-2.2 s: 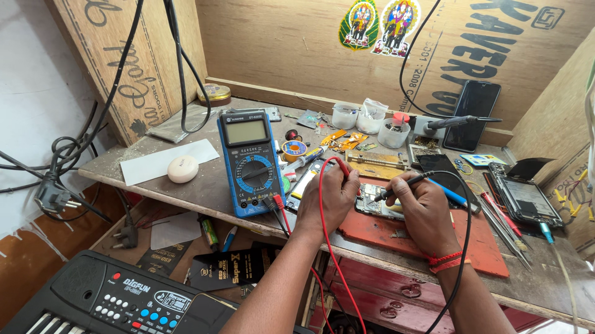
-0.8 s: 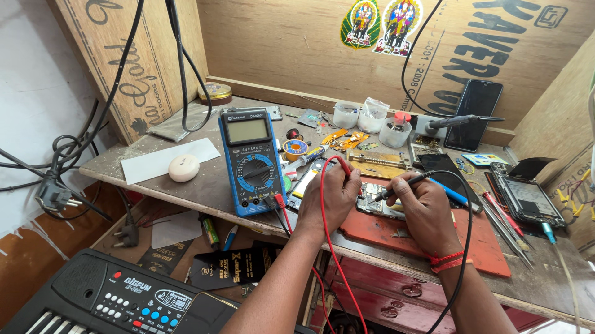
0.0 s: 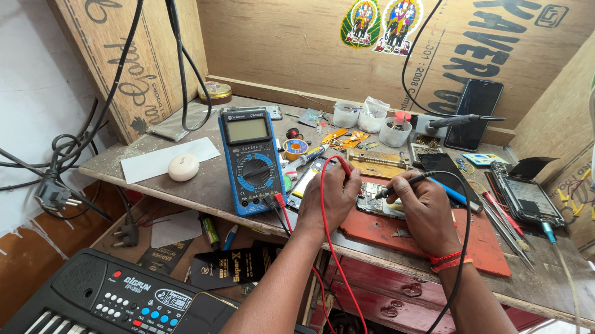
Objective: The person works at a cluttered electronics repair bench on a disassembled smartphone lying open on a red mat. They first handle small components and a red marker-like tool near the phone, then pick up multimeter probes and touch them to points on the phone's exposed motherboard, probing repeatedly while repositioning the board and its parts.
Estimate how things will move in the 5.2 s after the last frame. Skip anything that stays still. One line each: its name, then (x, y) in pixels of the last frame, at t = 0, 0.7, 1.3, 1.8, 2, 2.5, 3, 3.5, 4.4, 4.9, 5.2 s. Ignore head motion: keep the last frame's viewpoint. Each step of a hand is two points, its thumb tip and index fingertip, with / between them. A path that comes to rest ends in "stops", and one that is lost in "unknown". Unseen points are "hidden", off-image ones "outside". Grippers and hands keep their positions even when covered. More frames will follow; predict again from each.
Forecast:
red multimeter probe: (346, 167) (346, 167) (346, 165) (367, 135) (373, 121) (370, 133) (369, 142) (365, 140) (356, 145) stops
black multimeter probe: (402, 186) (402, 184) (409, 178) (450, 147) (462, 134) (436, 154) (438, 159) (430, 162) (422, 164) (421, 170) (424, 169)
left hand: (358, 170)/(352, 180) (358, 168)/(351, 178) (358, 166)/(351, 175) (379, 132)/(373, 143) (388, 118)/(383, 135) (385, 131)/(380, 147) (383, 140)/(378, 154) (379, 139)/(375, 154) (371, 143)/(366, 157) stops
right hand: (397, 178)/(389, 190) (398, 177)/(388, 187) (405, 170)/(395, 182) (450, 136)/(437, 148) (460, 124)/(445, 138) (429, 147)/(423, 158) (431, 153)/(424, 164) (421, 156)/(414, 167) (415, 158)/(409, 169) (414, 164)/(409, 173) (417, 163)/(411, 174)

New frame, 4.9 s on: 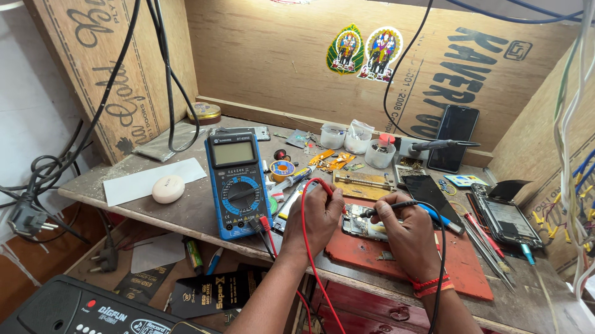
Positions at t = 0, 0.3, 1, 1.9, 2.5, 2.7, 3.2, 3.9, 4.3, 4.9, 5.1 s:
right hand: (381, 203)/(377, 211) (383, 203)/(379, 212) (384, 204)/(380, 212) (387, 200)/(384, 209) stops

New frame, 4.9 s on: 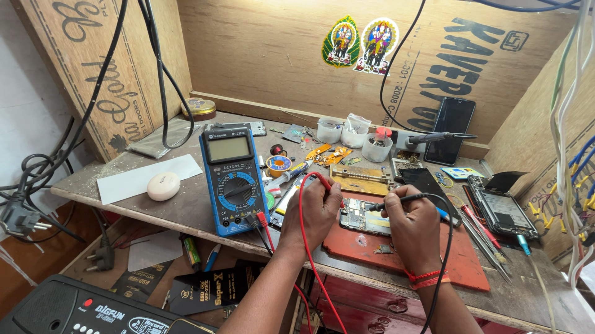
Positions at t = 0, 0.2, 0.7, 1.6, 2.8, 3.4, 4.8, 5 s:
red multimeter probe: (325, 182) (324, 181) (321, 183) (322, 184) (321, 184) (319, 184) (335, 185) (341, 186)
black multimeter probe: (396, 201) (391, 202) (388, 202) (391, 203) (391, 203) (391, 203) (398, 195) (411, 195)
left hand: (338, 183)/(334, 193) (336, 182)/(333, 192) (333, 183)/(330, 195) (333, 185)/(331, 195) (332, 184)/(329, 195) (331, 183)/(328, 196) (349, 184)/(344, 194) (356, 186)/(348, 198)
right hand: (390, 193)/(386, 202) (386, 194)/(383, 202) (383, 195)/(380, 203) (384, 195)/(382, 205) (386, 195)/(382, 203) (387, 193)/(384, 202) (390, 196)/(387, 190) (408, 193)/(403, 195)

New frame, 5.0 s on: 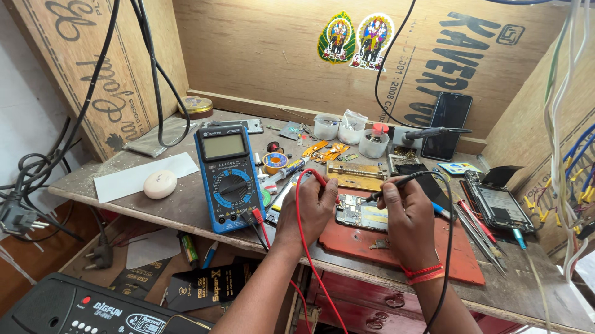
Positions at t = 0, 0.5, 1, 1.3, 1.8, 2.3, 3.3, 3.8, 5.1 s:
red multimeter probe: (322, 179) (327, 183) (327, 182) (333, 183) (341, 184) (336, 183) (328, 185) (316, 189) (308, 193)
black multimeter probe: (390, 187) (392, 194) (387, 198) (393, 200) (400, 201) (398, 201) (388, 204) (374, 209) (360, 214)
left hand: (335, 179)/(329, 191) (341, 187)/(334, 193) (340, 185)/(335, 190) (346, 185)/(340, 191) (354, 186)/(348, 192) (350, 186)/(344, 193) (341, 190)/(335, 194) (327, 195)/(322, 196) (320, 199)/(315, 201)
right hand: (387, 185)/(383, 187) (385, 192)/(380, 193) (381, 195)/(376, 198) (386, 197)/(383, 201) (394, 198)/(390, 202) (391, 198)/(388, 202) (381, 204)/(377, 206) (366, 206)/(365, 209) (349, 214)/(351, 215)

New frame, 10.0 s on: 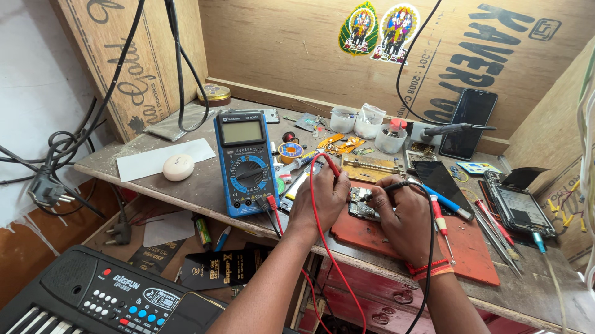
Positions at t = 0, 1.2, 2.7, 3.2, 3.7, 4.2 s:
red multimeter probe: (333, 166) (343, 163) (354, 167) (349, 165) (360, 163) (356, 164)
black multimeter probe: (387, 189) (402, 186) (415, 189) (407, 188) (419, 186) (416, 188)
left hand: (346, 173)/(339, 175) (355, 173)/(349, 176) (367, 174)/(361, 180) (362, 172)/(356, 177) (374, 170)/(368, 176) (370, 170)/(364, 178)
right hand: (377, 187)/(379, 189) (398, 179)/(392, 187) (404, 185)/(400, 194) (400, 182)/(395, 193) (411, 180)/(406, 191) (406, 182)/(402, 193)

